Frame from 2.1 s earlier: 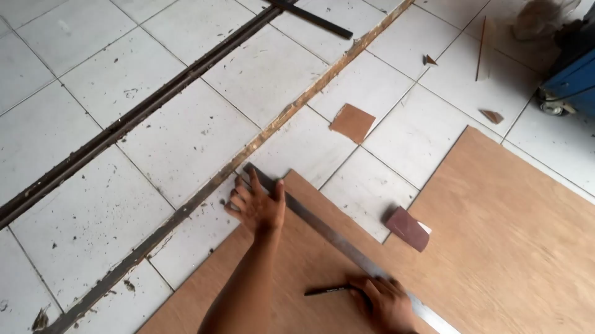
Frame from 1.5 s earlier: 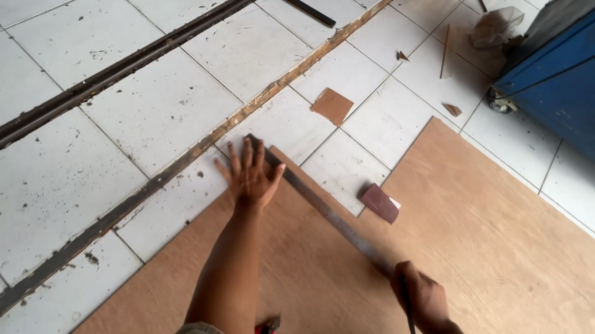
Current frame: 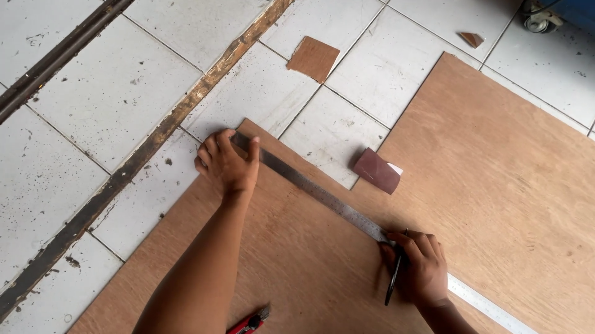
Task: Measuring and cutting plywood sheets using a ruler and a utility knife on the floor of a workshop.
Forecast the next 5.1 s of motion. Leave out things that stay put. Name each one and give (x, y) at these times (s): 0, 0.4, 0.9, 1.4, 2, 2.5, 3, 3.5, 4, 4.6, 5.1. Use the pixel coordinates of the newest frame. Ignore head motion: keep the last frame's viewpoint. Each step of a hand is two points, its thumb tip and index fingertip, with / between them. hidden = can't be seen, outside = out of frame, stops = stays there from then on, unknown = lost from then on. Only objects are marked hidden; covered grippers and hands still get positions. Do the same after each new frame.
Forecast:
black pen: (393, 277) (395, 275) (397, 272) (395, 277) (402, 276) (398, 275) (397, 274) (429, 252) (389, 209) (381, 202) (381, 201)
left hand: (259, 140)/(233, 135) (250, 138)/(229, 131) (305, 178)/(273, 147) (282, 157)/(240, 141) (273, 144)/(226, 135) (269, 143)/(229, 135) (269, 141)/(232, 134) (267, 140)/(234, 134) (263, 142)/(234, 136) stops
right hand: (382, 249)/(391, 235) (384, 249)/(393, 237) (387, 250)/(399, 233) (387, 256)/(404, 242) (389, 253)/(401, 235) (387, 250)/(400, 232) (384, 247)/(397, 235) (400, 217)/(393, 238) (355, 196)/(356, 193) (352, 198)/(355, 202) (352, 196)/(355, 200)

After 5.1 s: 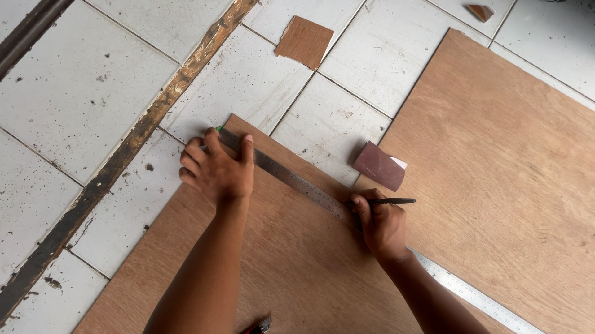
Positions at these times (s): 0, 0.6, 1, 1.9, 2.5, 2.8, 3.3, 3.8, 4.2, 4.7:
long steel ruler: (379, 232) (382, 232) (380, 238) (386, 245) (398, 248) (393, 258) outside outside outside outside
black pen: (383, 201) (383, 202) (380, 205) (428, 271) (426, 265) (420, 269) outside outside outside outside
red utility knife: (258, 328) (258, 328) (258, 328) (258, 328) (258, 328) (249, 332) outside outside outside outside
left hand: (247, 140)/(216, 135) (248, 140)/(216, 135) (248, 141)/(216, 135) (252, 140)/(214, 136) (269, 304)/(244, 288) outside outside outside outside outside
right hand: (352, 197)/(354, 201) (351, 197)/(354, 202) (349, 200)/(353, 206) (394, 271)/(417, 249) (401, 270)/(422, 249) (397, 272)/(418, 262) outside outside outside outside

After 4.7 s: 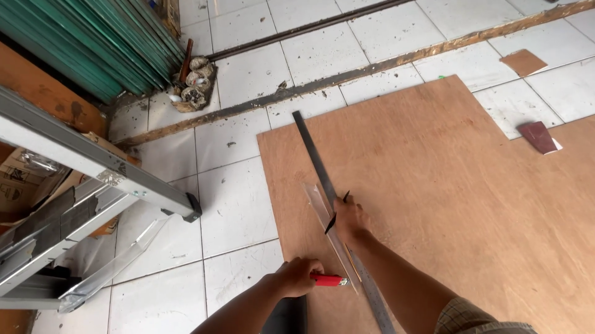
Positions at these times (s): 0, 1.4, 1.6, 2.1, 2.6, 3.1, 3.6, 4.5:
long steel ruler: (338, 212) (319, 172) (319, 178) (320, 190) (322, 200) (322, 203) (320, 205) (326, 211)
black pen: (337, 213) (324, 180) (320, 183) (320, 192) (318, 204) (316, 212) (316, 217) (344, 195)
red utility knife: (325, 279) hidden hidden hidden (299, 254) stops
left hand: (305, 281)/(319, 278) (306, 125)/(293, 115) (310, 124)/(296, 113) (311, 133)/(298, 121) (308, 135)/(297, 125) (312, 137)/(298, 126) (313, 135)/(298, 127) (314, 141)/(299, 127)
right hand: (339, 212)/(338, 211) (314, 180)/(317, 169) (312, 183)/(315, 169) (309, 190)/(316, 178) (308, 201)/(311, 189) (308, 210)/(310, 195) (307, 213)/(313, 202) (335, 183)/(332, 182)

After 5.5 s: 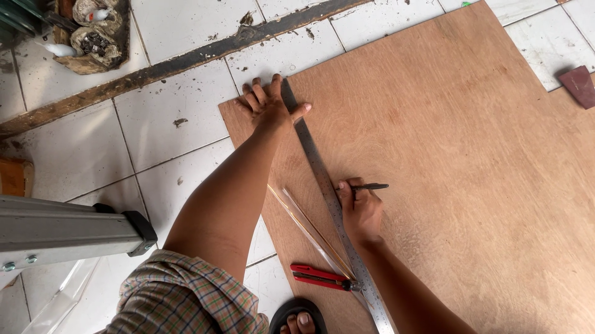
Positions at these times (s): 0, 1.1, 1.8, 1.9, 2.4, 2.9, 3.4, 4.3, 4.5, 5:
long steel ruler: (331, 198) (323, 193) (391, 155) (391, 145) (386, 144) (394, 147) stops
black pen: (363, 187) (351, 237) (427, 149) (419, 139) (418, 129) stops
left hand: (307, 105)/(278, 79) (320, 208)/(311, 184) (350, 140)/(332, 141) (350, 118)/(335, 105) (360, 105)/(339, 77) (357, 106)/(339, 77) (356, 109)/(338, 77) (351, 101)/(339, 73) (352, 103)/(337, 76) (366, 112)/(340, 95)
right hand: (342, 183)/(343, 188) (336, 235)/(350, 214) (410, 137)/(414, 137) (403, 125)/(407, 123) (403, 109)/(395, 95) (409, 112)/(401, 97) (407, 114)/(399, 97) (408, 114)/(401, 96) (409, 114)/(401, 97) (412, 116)/(407, 99)

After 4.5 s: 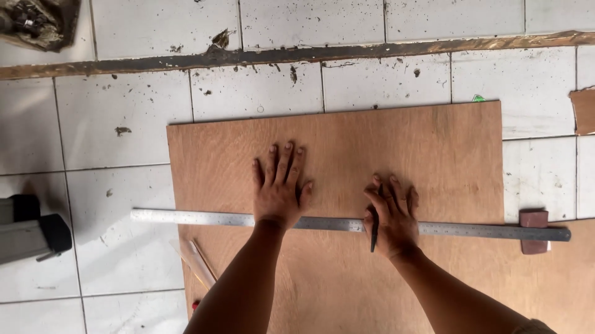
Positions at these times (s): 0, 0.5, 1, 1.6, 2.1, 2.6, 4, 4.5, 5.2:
long steel ruler: (346, 225) (350, 220) (352, 199) (348, 202) (347, 211) (347, 211) (350, 216) (340, 226) (320, 215)
black pen: (375, 227) (373, 230) (378, 236) (359, 273) (381, 304) stops
red utility knife: (196, 305) (196, 305) (196, 305) (209, 315) (309, 287) (363, 233) outside (537, 224) (573, 232)
clear plastic ruler sleeve: (203, 267) (203, 267) (203, 267) (217, 292) (245, 268) (331, 261) stops
left hand: (310, 182)/(303, 148) (319, 198)/(300, 169) outside/(265, 315) (235, 325)/(212, 333) (301, 291)/(295, 281) outside (286, 276)/(252, 265) (282, 280)/(251, 258) (281, 270)/(253, 245)
right hand: (368, 210)/(366, 193) (369, 216)/(370, 200) (365, 231)/(359, 210) (364, 284)/(372, 268) (325, 329)/(285, 303) (357, 269)/(368, 252) outside/(594, 144) (522, 236)/(524, 222) (562, 237)/(571, 216)

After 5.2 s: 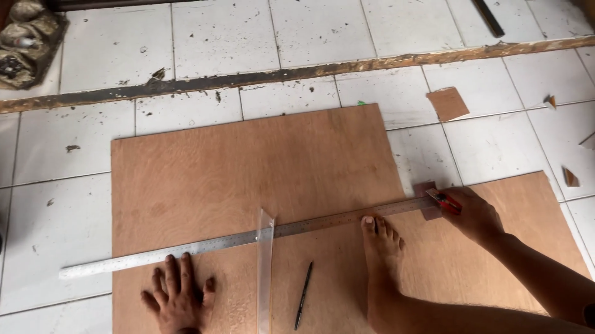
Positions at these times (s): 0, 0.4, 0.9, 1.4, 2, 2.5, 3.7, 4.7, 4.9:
long steel ruler: (260, 235) (256, 233) (253, 233) (249, 232) (249, 231) (264, 227) (290, 223) (287, 227) (275, 228)
red utility knife: (446, 202) (451, 199) (454, 200) (464, 201) (555, 198) (401, 195) (397, 206) (424, 209) (427, 205)
folded maroon sandpaper: (428, 200) (426, 197) (429, 198) (431, 198) (524, 192) (491, 128) stops
left hand: (213, 279)/(185, 254) (213, 278)/(184, 253) (214, 275)/(186, 251) (216, 273)/(187, 249) (215, 272)/(188, 248) (218, 270)/(190, 246) (209, 279)/(172, 258) (210, 278)/(177, 258) (211, 276)/(178, 254)
right hand: (443, 210)/(445, 192) (428, 210)/(459, 195) (427, 211)/(445, 211) (439, 211)/(450, 216) (536, 200)/(538, 212) (390, 201)/(395, 198) (390, 215)/(386, 199) (421, 215)/(419, 201) (427, 211)/(424, 197)

